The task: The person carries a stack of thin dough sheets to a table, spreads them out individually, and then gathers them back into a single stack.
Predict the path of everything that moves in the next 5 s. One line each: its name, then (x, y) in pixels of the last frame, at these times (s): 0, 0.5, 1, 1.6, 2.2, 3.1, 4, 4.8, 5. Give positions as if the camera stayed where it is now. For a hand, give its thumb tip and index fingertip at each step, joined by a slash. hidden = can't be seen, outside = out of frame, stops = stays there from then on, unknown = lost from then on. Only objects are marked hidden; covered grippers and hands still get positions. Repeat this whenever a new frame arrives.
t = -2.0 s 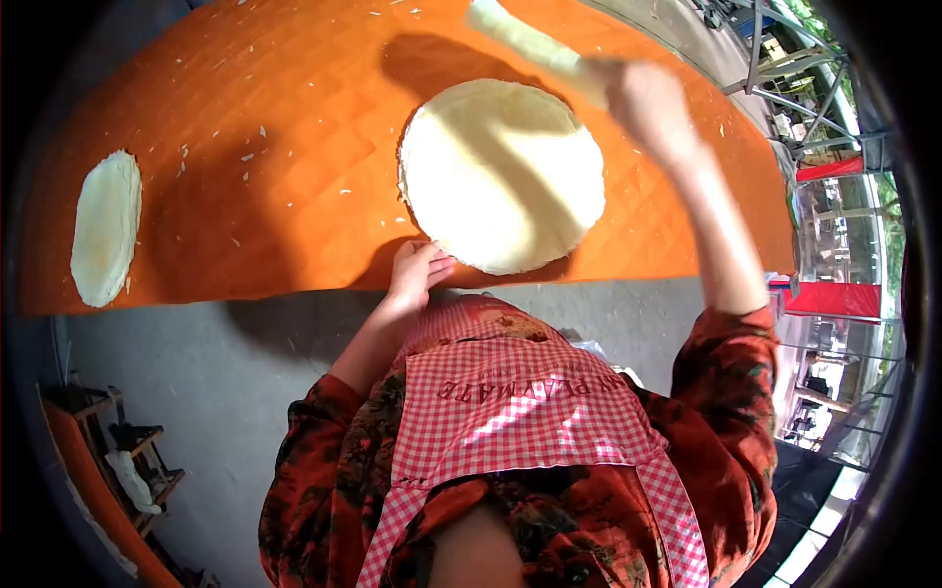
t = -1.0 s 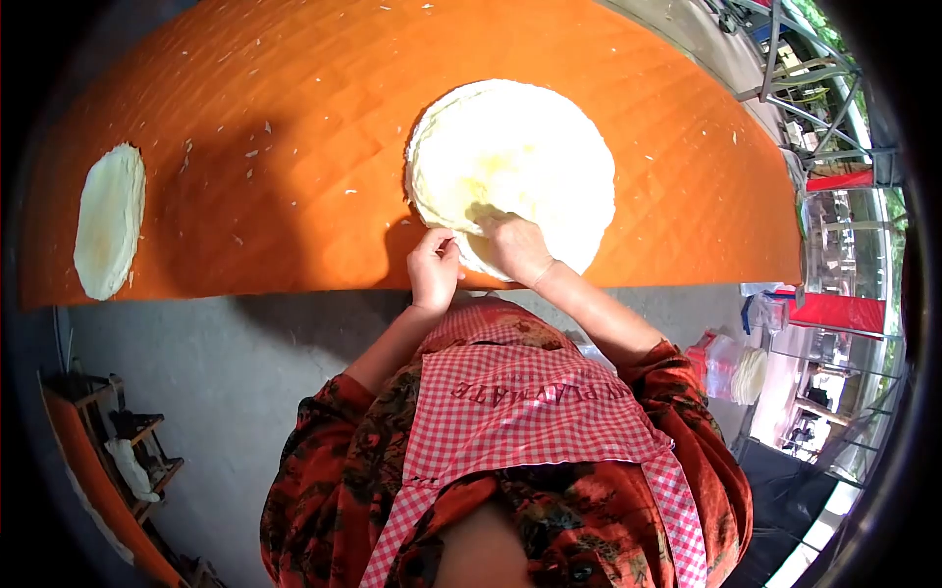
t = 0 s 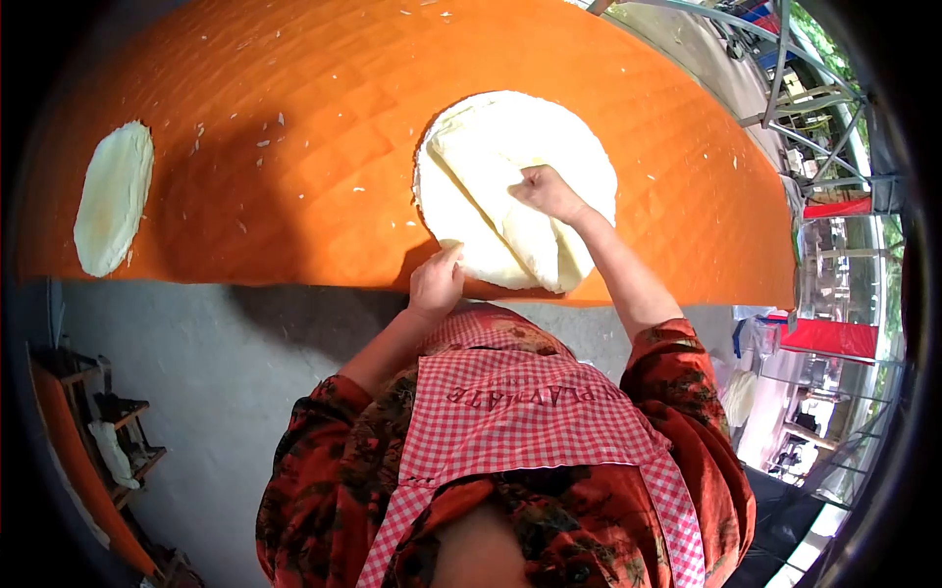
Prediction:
thin stack of round dough sheets: (524, 179) (536, 179) (680, 78) (518, 172) (519, 176) (521, 187) (670, 241) stops
left hand: (458, 263)/(460, 239) (490, 249)/(480, 208) (487, 250)/(477, 223) (440, 236)/(436, 240) (455, 220)/(459, 218) (439, 199)/(447, 197) (646, 253)/(641, 243) (641, 235)/(629, 225) (643, 241)/(635, 232)
right hand: (509, 192)/(511, 196) (491, 198)/(498, 181) (706, 66)/(697, 51) (496, 220)/(491, 212) (476, 248)/(484, 213) (589, 205)/(597, 205) (692, 268)/(687, 267) (700, 274)/(697, 278) (695, 275)/(693, 277)

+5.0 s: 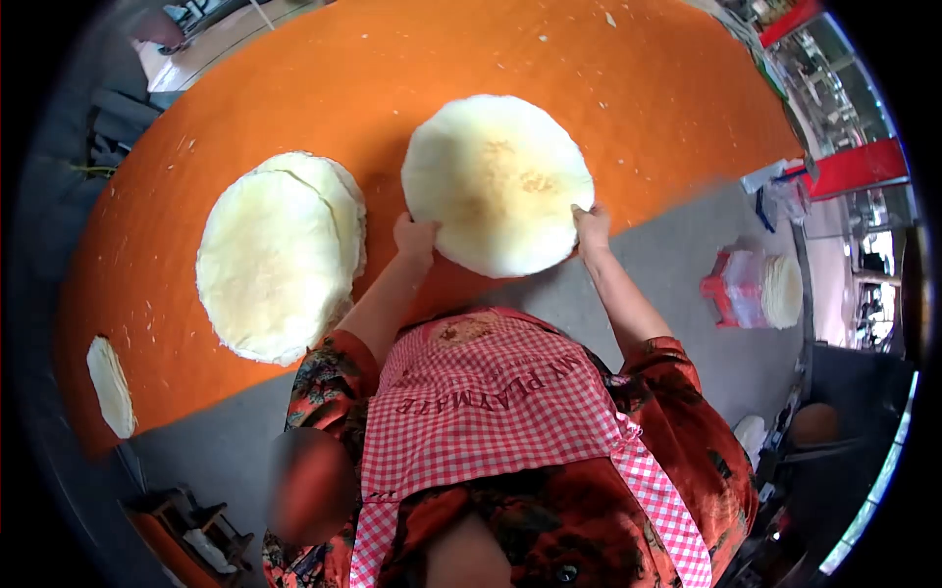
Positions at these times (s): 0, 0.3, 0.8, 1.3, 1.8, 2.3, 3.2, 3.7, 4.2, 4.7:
thin stack of round dough sheets: (497, 185) (509, 178) (427, 191) stops
thick stack of round dough sheets: (280, 257) (280, 257) (264, 272) (281, 262) (227, 270) (233, 337) stops
thin stack of round dough sheets: hidden hidden hidden hidden hidden hidden (206, 254) (216, 258) (224, 255) (186, 66)
left hand: (438, 220)/(429, 213) (433, 244)/(429, 240) (241, 365)/(241, 364) (240, 342)/(246, 331) (155, 290)/(176, 283) (208, 348)/(205, 346) (219, 316)/(217, 309) (227, 323)/(229, 316) (213, 311)/(211, 306) (208, 316)/(211, 308)
right hand: (572, 204)/(575, 207) (577, 204)/(586, 202) (272, 338)/(256, 321) (338, 199)/(360, 196) (274, 344)/(287, 349) (237, 323)/(224, 306) (234, 299)/(236, 296) (215, 194)/(218, 196) (203, 224)/(205, 222) (150, 62)/(148, 56)

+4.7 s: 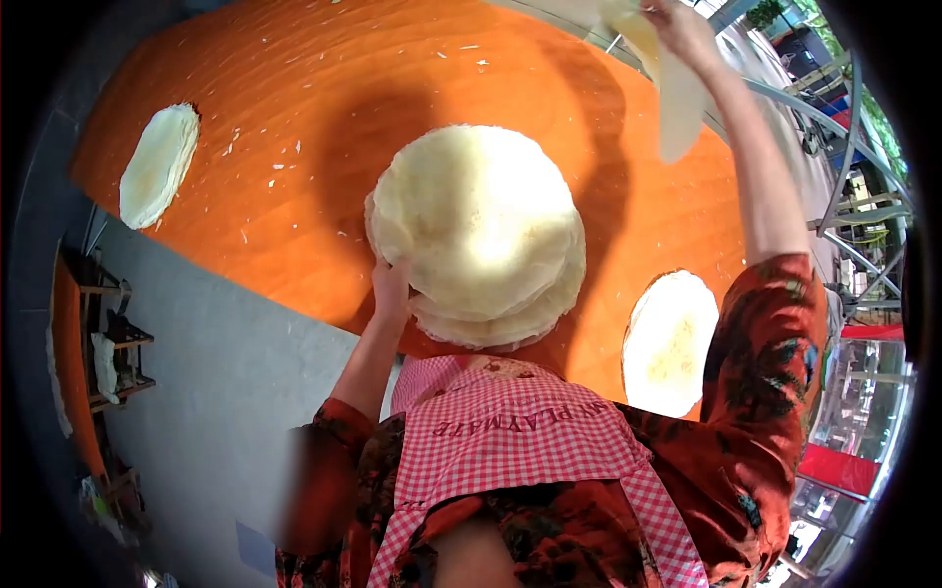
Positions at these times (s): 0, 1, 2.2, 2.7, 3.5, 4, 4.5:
thin stack of round dough sheets: (665, 81) (465, 218) (475, 221) (477, 217) (453, 209) (456, 208) (477, 206)
left hand: (407, 253)/(409, 243) (415, 265)/(420, 255) (391, 232)/(392, 238) (397, 227)/(403, 225) (395, 235)/(401, 224) (397, 231)/(406, 225) (396, 234)/(400, 230)
right hand: (651, 25)/(648, 13) (417, 233)/(421, 231) (434, 242)/(439, 224) (416, 246)/(423, 231) (398, 234)/(418, 221) (400, 241)/(426, 218) (471, 204)/(481, 199)

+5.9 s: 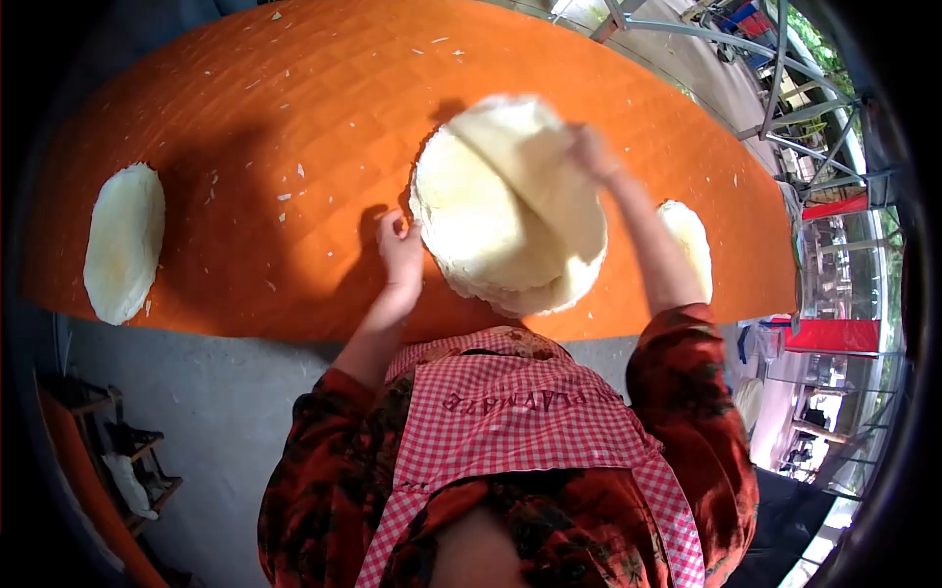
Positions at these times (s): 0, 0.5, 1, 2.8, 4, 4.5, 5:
thin stack of round dough sheets: (536, 179) (520, 192) (524, 189) (557, 180) (575, 132) (510, 187) (519, 190)
left hand: (425, 224)/(415, 216) (433, 213)/(432, 214) (429, 198)/(435, 197) (437, 211)/(428, 200) (416, 208)/(409, 199) (438, 225)/(434, 224) (468, 226)/(467, 214)
right hand: (553, 157)/(547, 143) (498, 224)/(481, 200) (505, 215)/(500, 192) (595, 157)/(590, 156) (596, 92)/(577, 74) (451, 201)/(451, 195) (464, 191)/(463, 173)

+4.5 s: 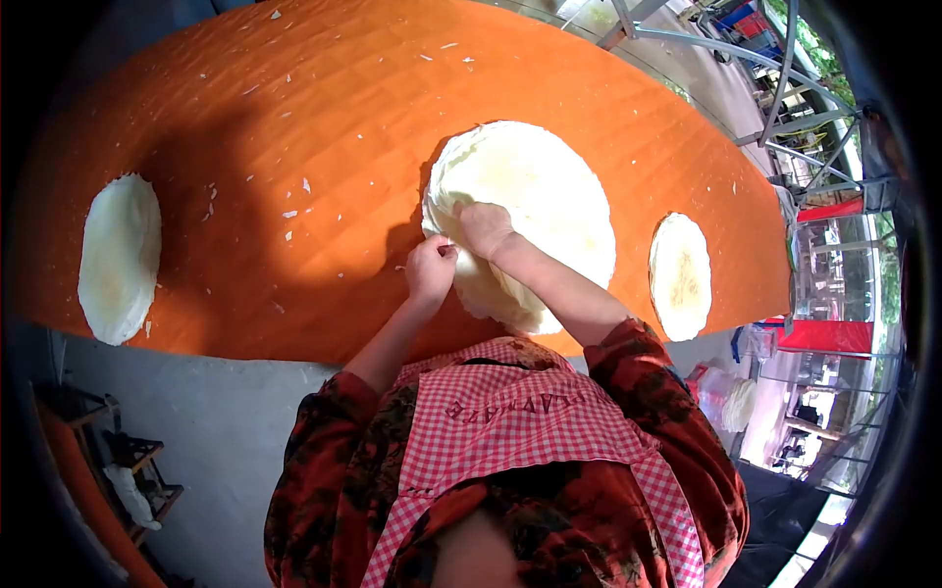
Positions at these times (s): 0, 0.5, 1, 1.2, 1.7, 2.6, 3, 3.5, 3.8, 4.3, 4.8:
thin stack of round dough sheets: (527, 209) (535, 213) (617, 131) (556, 228) (556, 227) (552, 221) (549, 219) (619, 129) (556, 211) (554, 211) (549, 212)
left hand: (454, 248)/(449, 246) (485, 250)/(483, 237) (468, 224)/(500, 232) (474, 226)/(500, 231) (481, 239)/(489, 242) (475, 243)/(489, 245) (474, 244)/(486, 246) (484, 241)/(486, 243) (485, 250)/(484, 247) (492, 254)/(487, 247) (470, 237)/(486, 243)
right hand: (467, 223)/(466, 215) (481, 214)/(478, 193) (645, 208)/(620, 174) (541, 291)/(542, 267) (503, 261)/(515, 235) (494, 233)/(503, 223) (495, 230)/(498, 223) (617, 180)/(610, 165) (498, 229)/(500, 220) (498, 243)/(503, 226) (485, 247)/(496, 238)

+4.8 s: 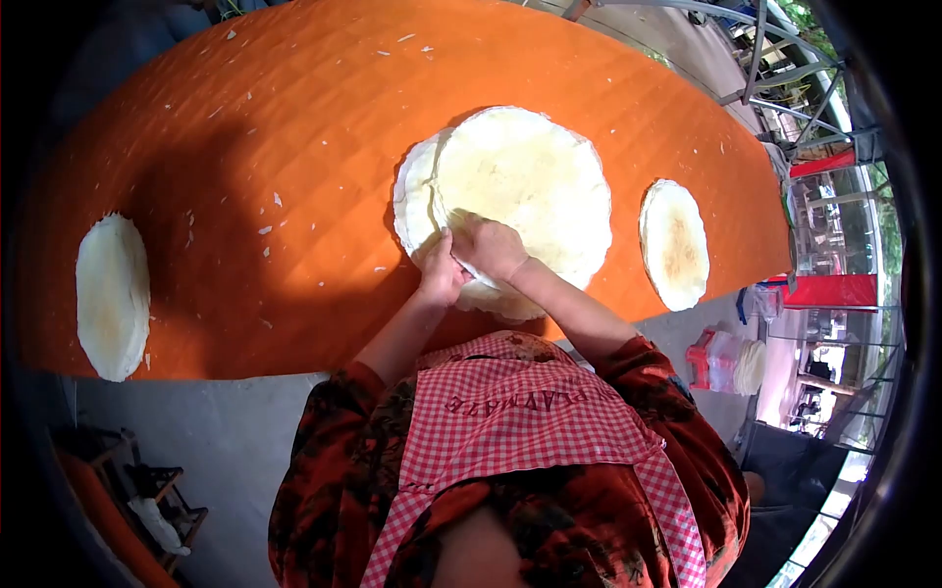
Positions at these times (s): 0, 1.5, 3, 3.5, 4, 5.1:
thin stack of round dough sheets: (523, 194) (543, 115) (547, 172) (525, 222) (542, 224) (756, 228)
left hand: (445, 229)/(463, 233) (470, 242)/(470, 238) (465, 245)/(470, 237) (473, 237)/(469, 235) (493, 242)/(494, 240) (725, 215)/(718, 202)
right hand: (458, 238)/(470, 227) (563, 187)/(555, 168) (551, 133)/(542, 117) (606, 230)/(594, 226) (602, 255)/(596, 249) (784, 248)/(786, 229)

